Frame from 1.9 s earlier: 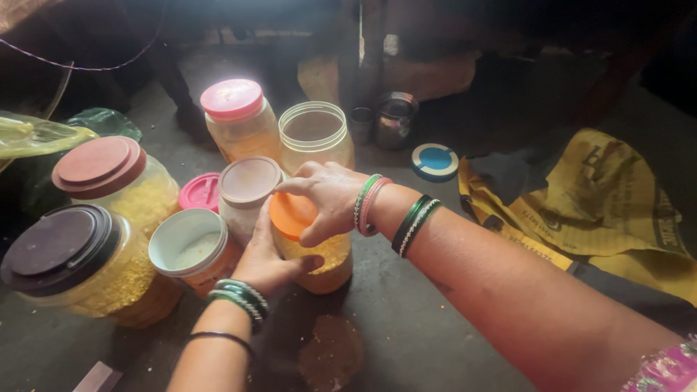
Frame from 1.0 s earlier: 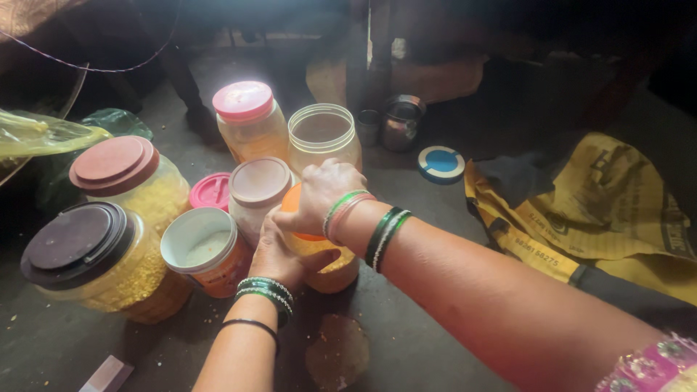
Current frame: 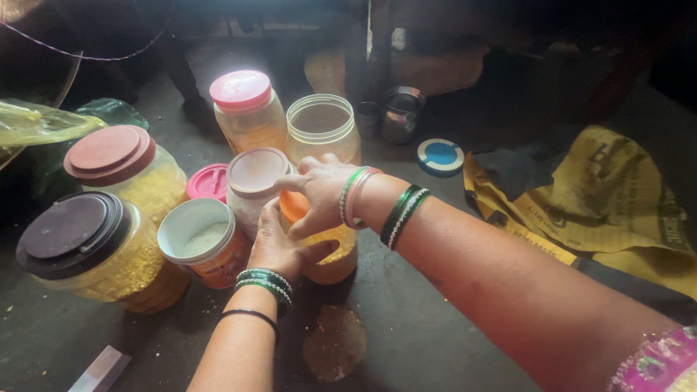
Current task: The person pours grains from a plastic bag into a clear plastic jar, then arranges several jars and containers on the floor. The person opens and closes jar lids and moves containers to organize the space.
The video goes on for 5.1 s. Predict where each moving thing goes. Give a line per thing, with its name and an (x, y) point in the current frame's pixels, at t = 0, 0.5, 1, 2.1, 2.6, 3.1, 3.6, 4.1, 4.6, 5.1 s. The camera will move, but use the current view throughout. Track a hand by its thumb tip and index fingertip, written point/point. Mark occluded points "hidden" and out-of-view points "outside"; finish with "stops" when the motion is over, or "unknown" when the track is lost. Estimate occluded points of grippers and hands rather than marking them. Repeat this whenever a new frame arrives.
open white tub with red-orange label: (205, 243) (205, 243) (205, 243) (205, 243) (195, 248) (206, 276) (215, 274) (216, 273) (217, 274) (220, 277)
left hand: (334, 248)/(284, 200) (331, 250)/(281, 200) (332, 248)/(281, 198) (311, 250)/(279, 200) (209, 264)/(199, 258) (211, 292)/(207, 291) (209, 270)/(209, 265) (200, 268)/(203, 263) (202, 265)/(207, 262) (205, 250)/(205, 246)
right hand: (294, 240)/(279, 186) (269, 222)/(304, 175) (281, 234)/(275, 182) (268, 219)/(285, 170) (273, 230)/(285, 177) (281, 218)/(296, 172) (279, 221)/(298, 176) stops

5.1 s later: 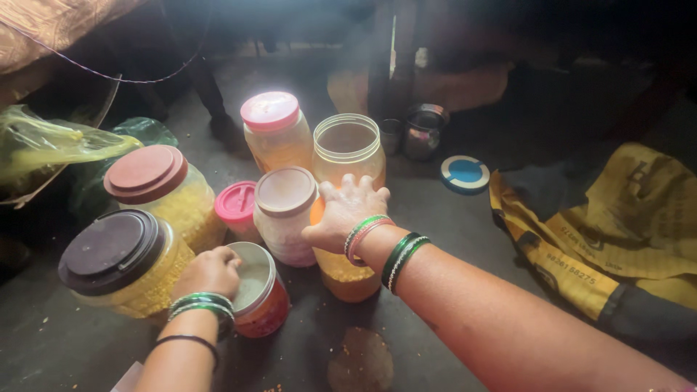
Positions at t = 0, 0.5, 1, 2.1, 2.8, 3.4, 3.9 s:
open white tub with red-orange label: (249, 290) (250, 290) (248, 289) (248, 290) (250, 289) (239, 278) (239, 278)
left hand: (234, 263)/(234, 259) (224, 271)/(231, 272) (231, 275)/(236, 273) (226, 268)/(230, 265) (230, 262)/(225, 263) (168, 303)/(167, 297) (168, 285)/(165, 284)

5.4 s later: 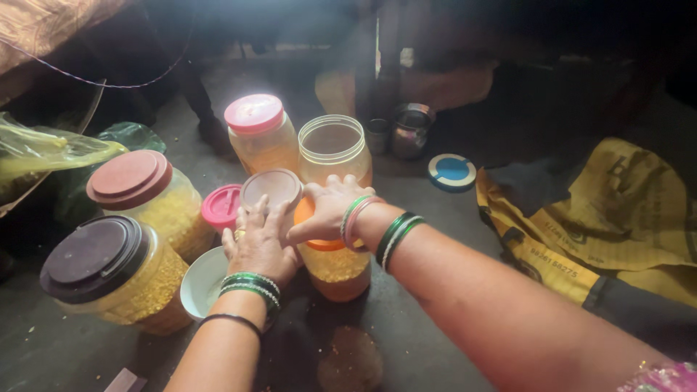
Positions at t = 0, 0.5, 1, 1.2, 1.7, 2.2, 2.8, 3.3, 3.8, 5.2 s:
orange jar lid: (323, 222) (324, 222) (324, 216) (328, 218) (327, 218) (326, 221) (325, 212) (344, 185) stops
clear jar of yellow lentils: (337, 265) (340, 264) (340, 263) (340, 263) (340, 263) (340, 263) (339, 259) (353, 232) stops
left hand: (290, 252)/(282, 201) (288, 236)/(277, 196) (286, 222)/(280, 192) (282, 220)/(262, 189) (275, 250)/(239, 205) (296, 230)/(273, 184) (292, 237)/(274, 188) (297, 234)/(272, 187) (299, 236)/(273, 187) (300, 245)/(275, 190)
right hand: (292, 243)/(309, 193) (295, 242)/(305, 193) (294, 226)/(311, 181) (292, 215)/(311, 179) (294, 215)/(313, 187) (291, 218)/(311, 185) (329, 255)/(298, 195) (332, 224)/(324, 164) (324, 220)/(317, 163) (322, 202)/(319, 167)

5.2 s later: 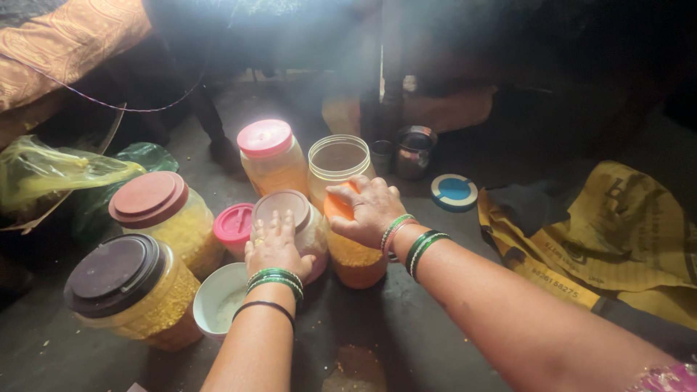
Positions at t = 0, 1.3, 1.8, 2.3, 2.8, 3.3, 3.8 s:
orange jar lid: (350, 206) (351, 205) (351, 212) (358, 218) stops
open white tub with red-orange label: (229, 307) (234, 368) (181, 357) stops
left hand: (310, 261)/(286, 207) (256, 317)/(229, 298) (279, 231)/(247, 203) (300, 245)/(251, 203) (304, 260)/(257, 211) stops
right hand: (333, 221)/(330, 187) (336, 220)/(332, 187) (333, 229)/(330, 190) (356, 243)/(329, 198) (359, 242)/(329, 196) (343, 212)/(333, 183) (314, 215)/(324, 169)

